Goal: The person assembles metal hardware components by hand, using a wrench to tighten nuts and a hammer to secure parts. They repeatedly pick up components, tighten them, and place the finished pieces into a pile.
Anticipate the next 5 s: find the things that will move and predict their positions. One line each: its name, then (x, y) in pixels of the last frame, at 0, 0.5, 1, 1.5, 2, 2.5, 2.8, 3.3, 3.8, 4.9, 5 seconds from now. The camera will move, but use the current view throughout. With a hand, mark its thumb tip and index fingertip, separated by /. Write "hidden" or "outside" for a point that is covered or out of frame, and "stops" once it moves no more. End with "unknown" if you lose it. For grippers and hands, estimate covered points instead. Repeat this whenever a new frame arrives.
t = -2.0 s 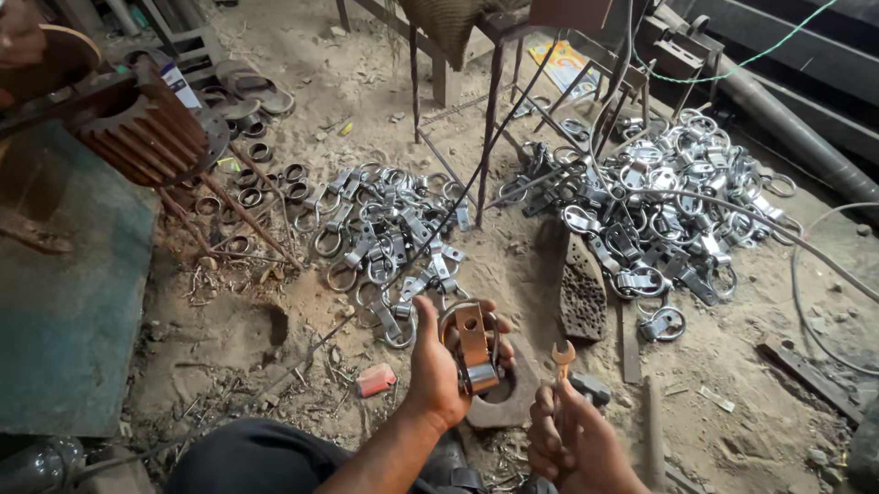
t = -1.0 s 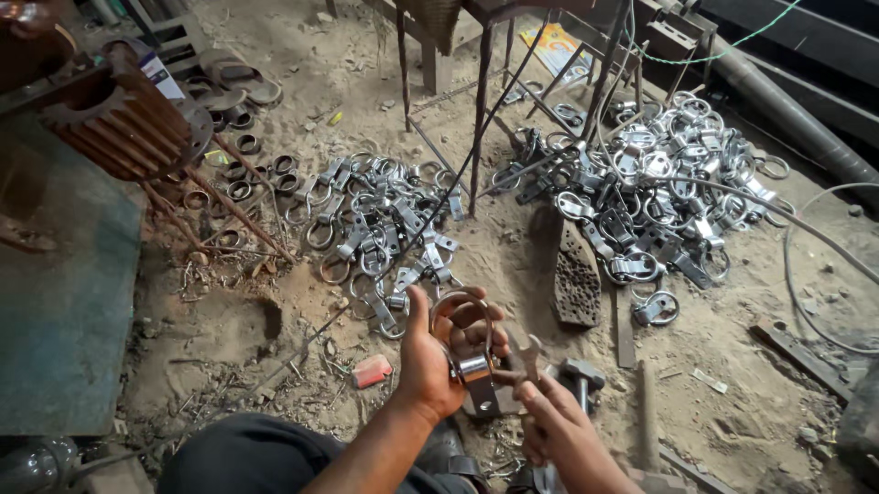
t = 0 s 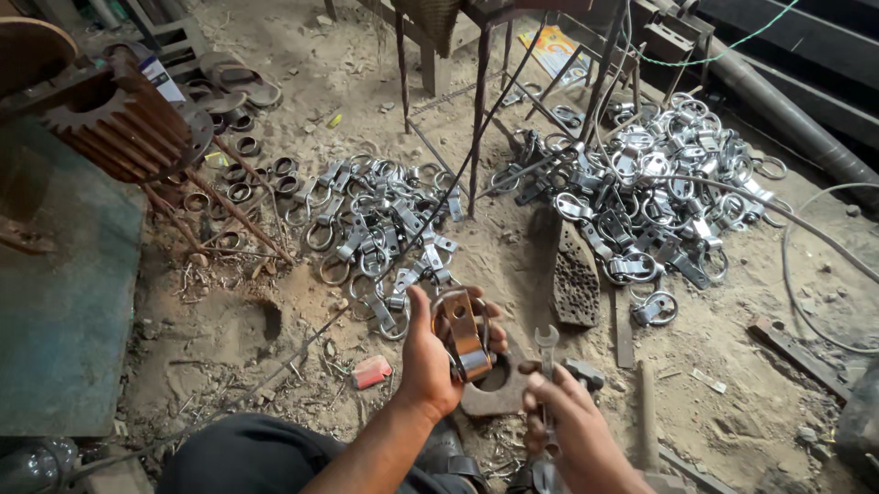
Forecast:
open-ended steel wrench: (548, 380) (530, 372) (562, 357) (524, 366) (527, 384) (491, 421) (630, 331) (547, 365) (543, 367) (569, 364) (567, 356)
chrome ring with hinged bracket: (467, 346) (457, 339) (476, 366) (471, 363) (479, 379) (472, 430) (628, 269) hidden hidden hidden hidden
left hand: (408, 288)/(475, 293) (395, 291)/(455, 291) (463, 333)/(499, 325) (412, 288)/(471, 293) (452, 320)/(486, 330) (450, 317)/(449, 299) (452, 324)/(455, 312) (474, 334)/(480, 332) (482, 340)/(489, 342) (472, 267)/(456, 282) (467, 257)/(452, 266)
right hand: (540, 379)/(533, 390) (517, 404)/(513, 404) (552, 369)/(527, 371) (525, 380)/(509, 384) (503, 396)/(499, 381) (526, 402)/(499, 409) (617, 321)/(588, 334) (525, 378)/(524, 368) (521, 385)/(520, 377) (554, 384)/(551, 377) (552, 376)/(551, 371)

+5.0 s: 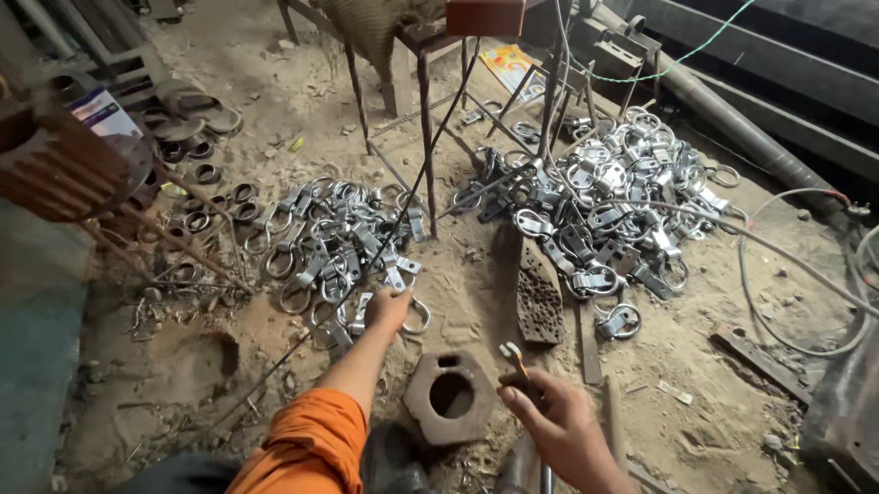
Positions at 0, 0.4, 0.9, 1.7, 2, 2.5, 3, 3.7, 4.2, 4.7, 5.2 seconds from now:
open-ended steel wrench: (522, 373) (517, 357) (503, 362) (497, 410) (482, 390) (463, 391) (438, 418) (435, 426) (424, 418) (419, 427) (428, 429)
chrome ring with hinged bracket: hidden hidden hidden (455, 400) (441, 377) (430, 389) (389, 396) (390, 386) (387, 393) stops
left hand: (423, 275)/(410, 286) (407, 255)/(382, 258) (396, 227)/(403, 242) (465, 477)/(456, 434) (453, 442)/(429, 422) (368, 354)/(442, 361) (372, 344)/(392, 359) (381, 350)/(391, 353) (351, 344)/(386, 371) (376, 353)/(386, 374) (380, 355)/(386, 364)
right hand: (507, 396)/(508, 391) (506, 377)/(506, 366) (487, 378)/(489, 368) (459, 427)/(457, 421) (451, 397)/(444, 395) (443, 414)/(431, 415) (412, 451)/(419, 420) (423, 440)/(428, 423) (429, 428)/(427, 412) (416, 448)/(414, 418) (418, 447)/(439, 441)

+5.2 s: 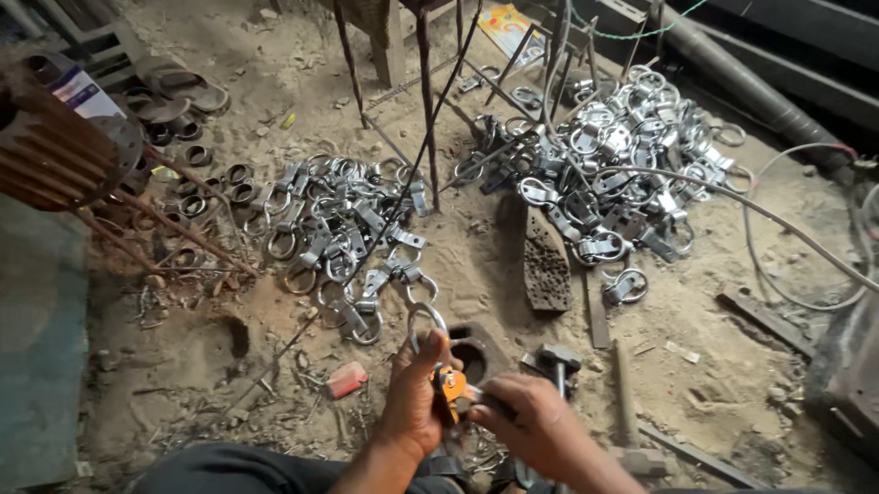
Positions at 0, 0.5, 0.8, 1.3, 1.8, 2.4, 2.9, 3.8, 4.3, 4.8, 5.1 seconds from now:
open-ended steel wrench: (481, 397) (487, 394) (484, 395) (478, 402) (481, 399) (509, 361) (448, 403) (477, 407) (477, 398) (462, 409) (451, 414)
chrome ring with hinged bracket: (442, 370) (445, 380) (445, 380) (442, 382) (441, 384) (423, 364) (424, 366) (438, 381) (429, 368) (435, 371) (432, 374)
left hand: (433, 335)/(435, 342) (424, 338)/(451, 355) (423, 338)/(452, 368) (424, 333)/(445, 366) (435, 331)/(449, 367) (419, 320)/(423, 347) (425, 337)/(420, 368) (446, 338)/(452, 366) (418, 324)/(431, 341) (436, 343)/(431, 372) (431, 345)/(433, 367)
right hand: (474, 411)/(491, 406) (477, 406)/(514, 403) (483, 396)/(512, 402) (473, 406)/(503, 415) (474, 403)/(501, 414) (502, 360)/(522, 391) (456, 409)/(464, 453) (478, 424)/(512, 434) (476, 402)/(504, 429) (475, 408)/(481, 457) (461, 422)/(469, 472)

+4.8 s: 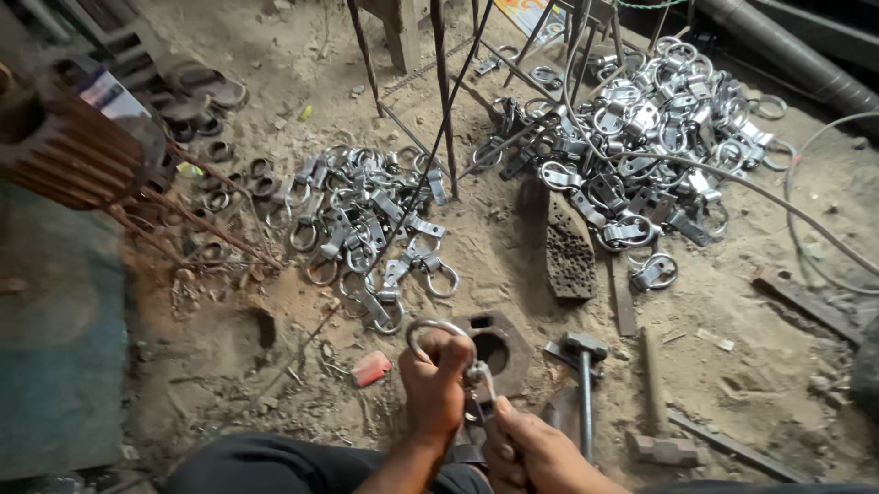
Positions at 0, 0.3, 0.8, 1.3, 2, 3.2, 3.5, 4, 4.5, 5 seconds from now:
open-ended steel wrench: (489, 403) (479, 408) (508, 397) (500, 389) (504, 395) (490, 400) (523, 392) (482, 400) (519, 382) (493, 396)
chrome ring with hinged bracket: (461, 365) (458, 368) (464, 379) (458, 365) (463, 369) (460, 364) (479, 380) (457, 365) (473, 370) (454, 357)
left hand: (461, 338)/(457, 366) (456, 340)/(459, 361) (469, 328)/(477, 350) (445, 320)/(456, 336) (451, 318)/(461, 340) (446, 329)/(460, 349) (486, 329)/(489, 362) (447, 329)/(454, 354) (473, 321)/(475, 353) (442, 315)/(450, 332)
right hand: (503, 402)/(510, 452) (488, 417)/(498, 466) (503, 412)/(530, 426) (502, 391)/(514, 433) (500, 399)/(530, 430) (496, 404)/(513, 446) (522, 404)/(557, 405) (497, 407)/(506, 450) (523, 393)/(550, 393) (503, 398)/(509, 441)

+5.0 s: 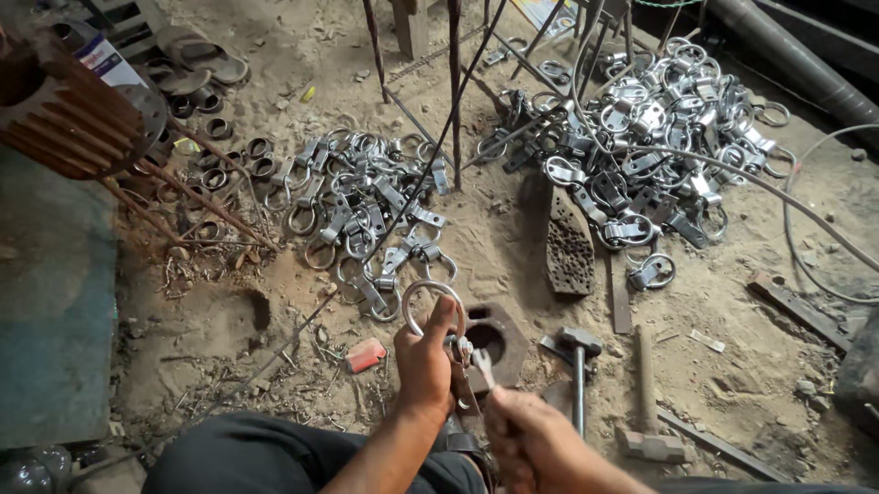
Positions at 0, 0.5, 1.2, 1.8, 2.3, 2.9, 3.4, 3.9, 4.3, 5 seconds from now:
open-ended steel wrench: (492, 384) (492, 387) (528, 364) (532, 367) (532, 370) (532, 364) (529, 369) (522, 376) (533, 373) (535, 368)
chrome ring with hinged bracket: (455, 344) (460, 355) (480, 365) (482, 359) (483, 363) (483, 362) (483, 362) (486, 363) (487, 366) (476, 370)
left hand: (445, 303)/(451, 320) (456, 303)/(463, 329) (482, 324)/(486, 354) (474, 312)/(487, 343) (476, 314)/(488, 340) (473, 315)/(486, 348) (467, 311)/(486, 336) (446, 312)/(484, 354) (449, 313)/(484, 353) (449, 308)/(486, 345)
right hand: (501, 387)/(505, 428) (483, 398)/(499, 427) (497, 377)/(501, 380) (500, 379)/(509, 364) (494, 387)/(513, 363) (497, 378)/(511, 369) (496, 386)/(512, 358) (508, 390)/(505, 371) (500, 381)/(516, 365) (511, 381)/(529, 366)

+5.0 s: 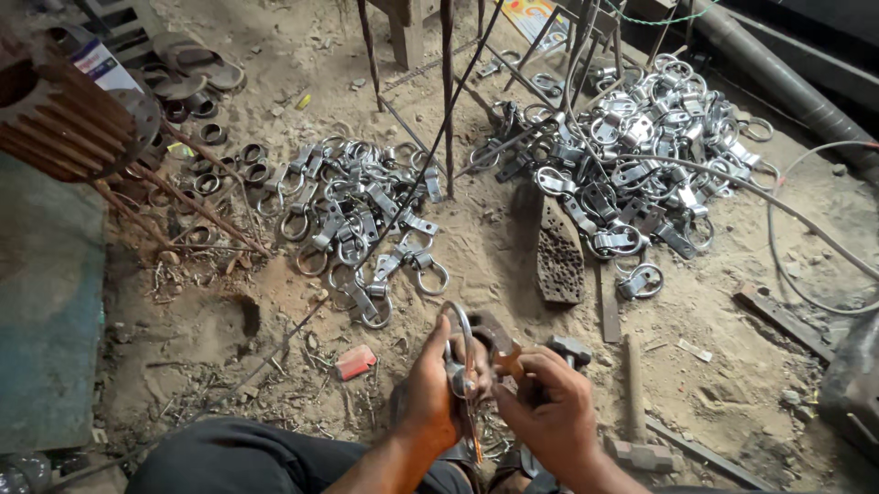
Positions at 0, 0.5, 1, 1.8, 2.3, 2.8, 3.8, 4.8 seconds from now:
open-ended steel wrench: (519, 375) (511, 372) (498, 377) (501, 374) (532, 402) (496, 380) (529, 359) (538, 344)
chrome ring with hinged bracket: (461, 376) (456, 373) (444, 369) (452, 369) (445, 364) (453, 369) (487, 365) (503, 342)
left hand: (437, 315)/(472, 352) (426, 317)/(460, 345) (417, 314)/(439, 347) (421, 314)/(444, 342) (415, 311)/(437, 340) (429, 318)/(444, 344) (470, 339)/(483, 337) (489, 343)/(495, 335)
right hand: (495, 387)/(513, 373) (517, 382)/(507, 363) (502, 392)/(497, 376) (510, 392)/(507, 371) (513, 399)/(513, 390) (504, 392)/(497, 376) (510, 359)/(501, 356) (503, 371)/(512, 357)

